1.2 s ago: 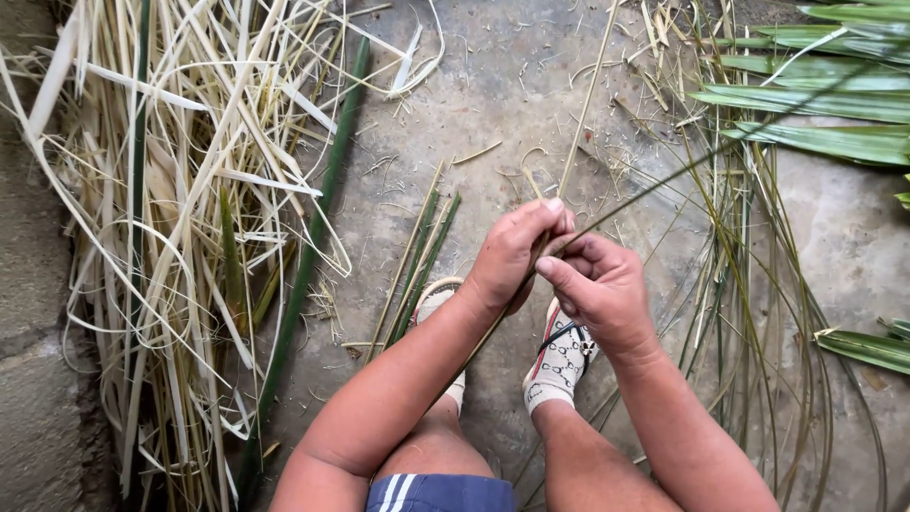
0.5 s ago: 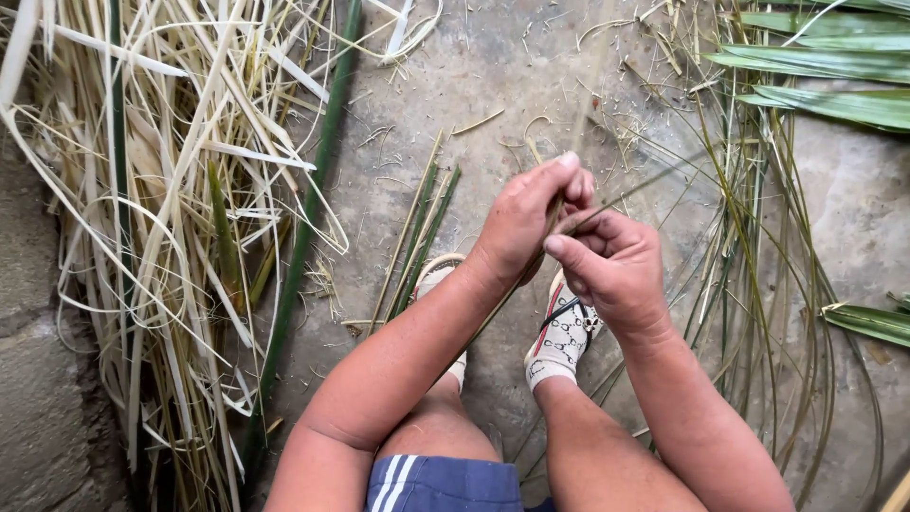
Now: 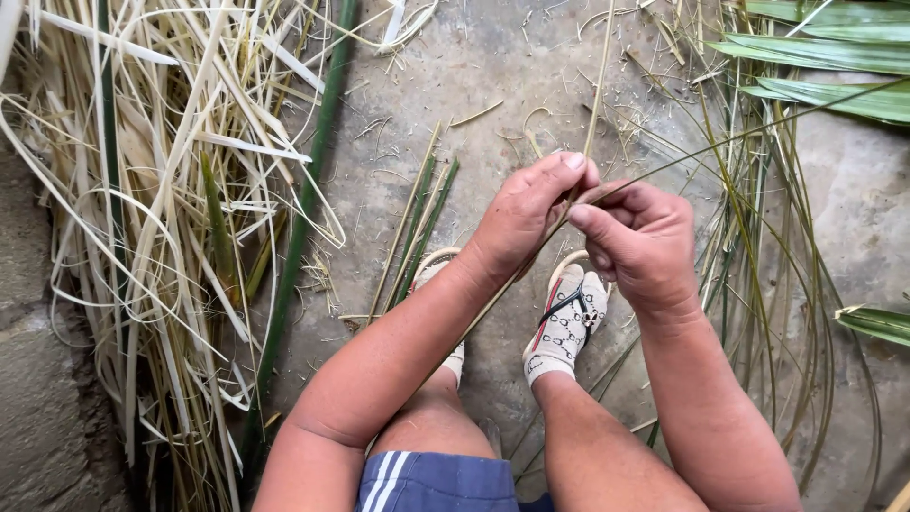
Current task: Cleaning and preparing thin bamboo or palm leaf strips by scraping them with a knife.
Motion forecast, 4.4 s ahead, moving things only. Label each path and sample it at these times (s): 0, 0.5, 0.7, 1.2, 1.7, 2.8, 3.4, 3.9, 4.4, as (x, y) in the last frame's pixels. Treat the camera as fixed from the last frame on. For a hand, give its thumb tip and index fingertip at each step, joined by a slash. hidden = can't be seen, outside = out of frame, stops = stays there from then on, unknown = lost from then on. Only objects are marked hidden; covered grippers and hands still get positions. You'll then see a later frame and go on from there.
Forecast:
thin pale palm strip: (587, 151) (523, 157) (577, 159) (520, 150) (540, 141) (518, 152) (487, 166) (491, 189) (462, 196)
thin green palm strip: (682, 159) (676, 188) (656, 188) (678, 193) (637, 198) (658, 220) (687, 190) (698, 253) (702, 354)
left hand: (570, 146)/(588, 176) (523, 122)/(538, 154) (560, 149)/(571, 189) (515, 137)/(524, 166) (532, 153)/(538, 186) (515, 163)/(526, 195) (476, 197)/(488, 227) (473, 244)/(481, 267) (448, 247)/(460, 266)
right hand: (571, 211)/(579, 201) (527, 263)/(530, 252) (552, 236)/(557, 226) (526, 275)/(530, 260) (526, 269)/(532, 250) (508, 282)/(515, 267) (496, 317)/(496, 295) (486, 304)/(485, 288) (529, 343)/(499, 324)

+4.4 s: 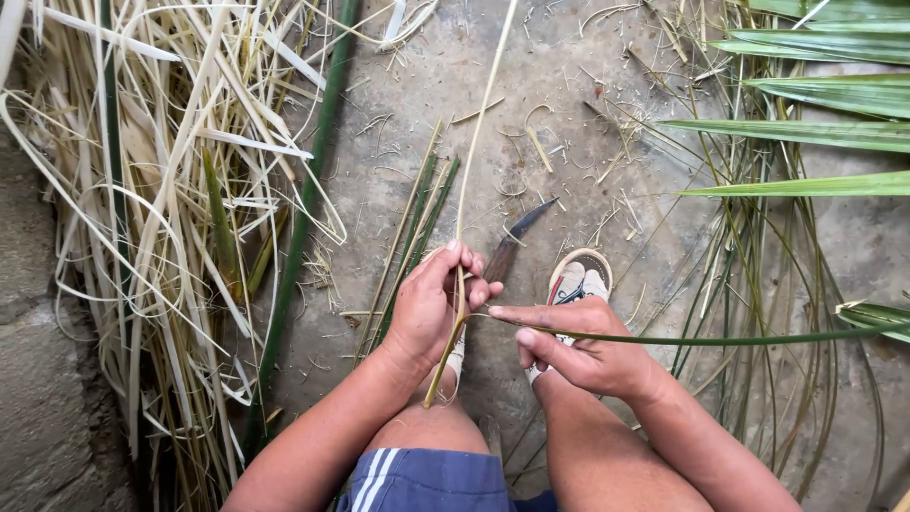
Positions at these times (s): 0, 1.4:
thin pale palm strip: (464, 192) (416, 182)
thin green palm strip: (697, 341) (805, 462)
left hand: (450, 242)/(462, 261) (389, 293)/(405, 281)
right hand: (528, 333)/(499, 314) (818, 461)/(809, 453)

